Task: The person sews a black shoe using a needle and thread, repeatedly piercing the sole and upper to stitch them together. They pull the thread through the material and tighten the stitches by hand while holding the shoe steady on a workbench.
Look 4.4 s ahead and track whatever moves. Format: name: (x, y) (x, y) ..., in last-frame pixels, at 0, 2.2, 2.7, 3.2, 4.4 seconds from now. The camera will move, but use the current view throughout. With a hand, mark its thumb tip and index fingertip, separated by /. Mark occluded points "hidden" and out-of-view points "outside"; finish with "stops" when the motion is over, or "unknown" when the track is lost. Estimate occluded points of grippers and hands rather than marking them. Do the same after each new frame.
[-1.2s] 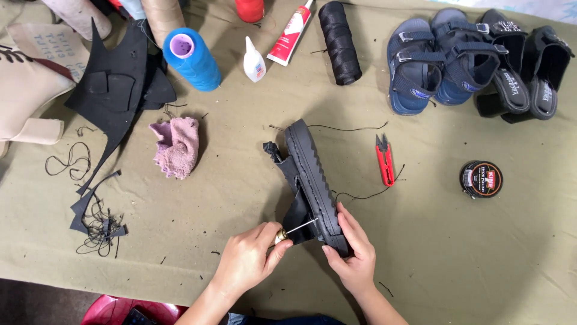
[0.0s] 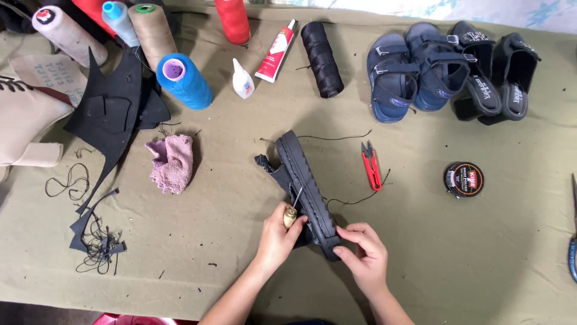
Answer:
black cross-strap sandal: (301, 193) (303, 199) (316, 200) stops
wooden-handled sewing awl: (291, 210) (292, 211) (269, 212) (284, 176) (285, 194)
long black stitching thread: (355, 201) (355, 201) (362, 248) (368, 289) (446, 229)
left hand: (303, 218)/(292, 222) (305, 220)/(292, 224) (292, 218)/(279, 222) (305, 181)/(294, 182) (300, 193)/(294, 195)
right hand: (335, 248)/(339, 232) outside (337, 246)/(355, 221) (355, 237)/(352, 226) (332, 207)/(340, 199)

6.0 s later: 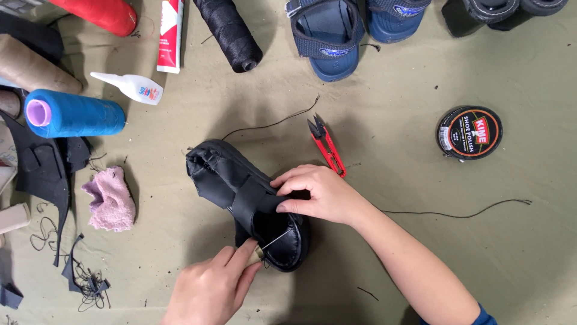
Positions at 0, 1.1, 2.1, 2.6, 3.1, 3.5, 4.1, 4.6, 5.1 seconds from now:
black cross-strap sandal: (247, 202) (254, 207) (247, 197) (247, 197) (246, 198) (247, 197) (251, 195) (257, 194) (239, 235)
wooden-handled sewing awl: (257, 253) (266, 248) hidden hidden hidden (267, 253) (273, 250) (276, 243) (258, 278)
left hand: (258, 261)/(252, 239) (270, 260)/(254, 237) unknown
right hand: (278, 209)/(279, 201) (307, 251)/(319, 217) (303, 242)/(315, 214) (305, 241)/(316, 214) (304, 243)/(315, 215) (306, 244)/(316, 215) (308, 242)/(318, 214) (310, 248)/(321, 216) (295, 282)/(306, 249)

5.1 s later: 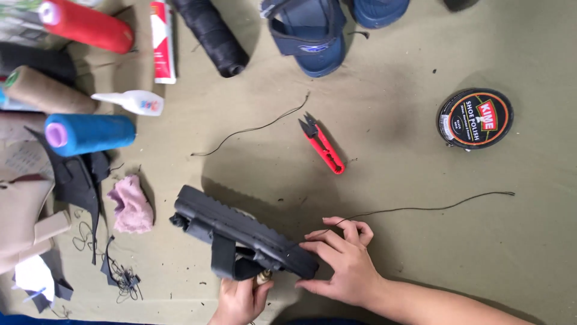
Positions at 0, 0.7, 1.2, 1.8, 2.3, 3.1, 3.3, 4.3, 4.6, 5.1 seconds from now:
black cross-strap sandal: (242, 235) (258, 219) (261, 210) (256, 219) (232, 249) (223, 252) (225, 252) (229, 246) stops
wooden-handled sewing awl: (265, 274) (289, 242) (294, 233) (286, 248) (256, 289) (250, 292) (252, 292) (256, 288) stops
long black stitching thread: (411, 209) (411, 209) (411, 209) (411, 209) (416, 211) (325, 251) (339, 242) (331, 246) (351, 217) (335, 224)
left hand: (268, 284)/(257, 262) (286, 264)/(269, 245) (292, 254)/(276, 235) (277, 268)/(272, 250) (245, 309)/(246, 285) (240, 308)/(240, 287) (242, 308)/(241, 287) (248, 303)/(246, 283) stops
right hand: (294, 281)/(304, 248) (311, 259)/(323, 228) (314, 252)/(325, 223) (343, 242)/(341, 223) (310, 260)/(316, 267) outside (337, 310)/(344, 300) (296, 266)/(301, 264) (326, 222)/(325, 209) (289, 264)/(279, 250)

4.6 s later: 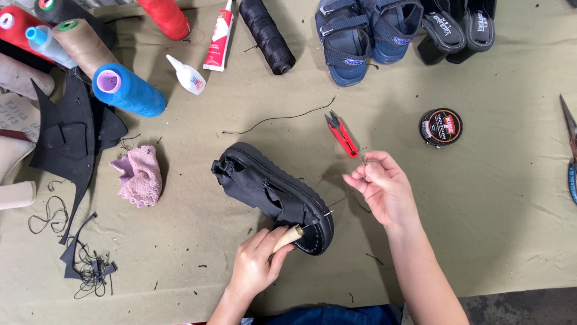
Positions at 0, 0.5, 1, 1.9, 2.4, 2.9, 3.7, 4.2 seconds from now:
long black stitching thread: (357, 195) (346, 198) (347, 202) (346, 204) (346, 203) (346, 204) (346, 197) (336, 196)
right hand: (364, 169)/(364, 159) (332, 204)/(325, 192) (333, 209)/(326, 193) (335, 211)/(327, 191) (335, 208)/(331, 190) (335, 210)/(332, 195) (329, 218)/(322, 219) (310, 234)/(320, 216)

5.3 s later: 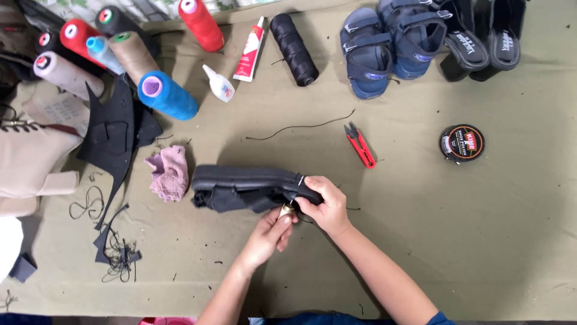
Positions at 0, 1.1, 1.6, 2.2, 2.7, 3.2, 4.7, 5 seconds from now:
black cross-strap sandal: (256, 188) (254, 201) (252, 205) (253, 205) (256, 207) (255, 207) (253, 208) (267, 183)
wooden-handled sewing awl: (287, 209) (284, 221) (284, 226) (281, 227) (286, 231) (286, 233) (279, 236) (294, 252)
long black stitching thread: (350, 209) (350, 209) (348, 207) (348, 208) (294, 186) (293, 184) (289, 184) (307, 217)
left hand: (287, 217)/(295, 221) (285, 230)/(291, 237) (286, 236)/(292, 242) (289, 237)/(279, 237) (283, 240)/(294, 247) (282, 243)/(293, 252) (287, 247)/(289, 252) (294, 265)/(305, 271)
right hand: (298, 197)/(307, 182) (293, 200)/(307, 188) (292, 203)/(307, 191) (293, 203)/(306, 190) (294, 203)/(311, 185) (292, 205)/(315, 187) (292, 204)/(315, 188) (310, 188)/(332, 176)

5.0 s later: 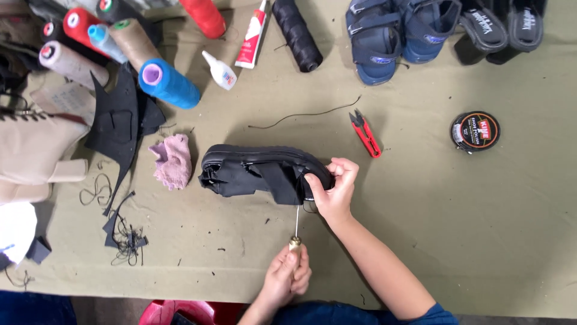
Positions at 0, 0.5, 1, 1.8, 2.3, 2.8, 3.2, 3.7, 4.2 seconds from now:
wooden-handled sewing awl: (295, 242) (268, 237) (274, 172) (258, 191) (284, 192) (295, 183) (299, 183) (265, 173) (282, 172)
long black stitching thread: (308, 208) (292, 226) (324, 175) (290, 220) (290, 220) hidden hidden hidden hidden
left hand: (295, 255)/(305, 261) (281, 243)/(275, 245) (285, 188)/(275, 187) (257, 194)/(260, 177) (282, 195)/(288, 191) (297, 191)/(292, 189) (296, 194)/(290, 190) (277, 186)/(280, 178) (279, 172)/(288, 153)
right hand: (310, 178)/(333, 166) (326, 196)/(327, 176) (346, 185)/(341, 183) (301, 173)/(303, 174) (309, 164)/(308, 164) (314, 166)/(301, 170) (314, 165)/(301, 169) (316, 165)/(303, 171) (321, 162)/(312, 165)

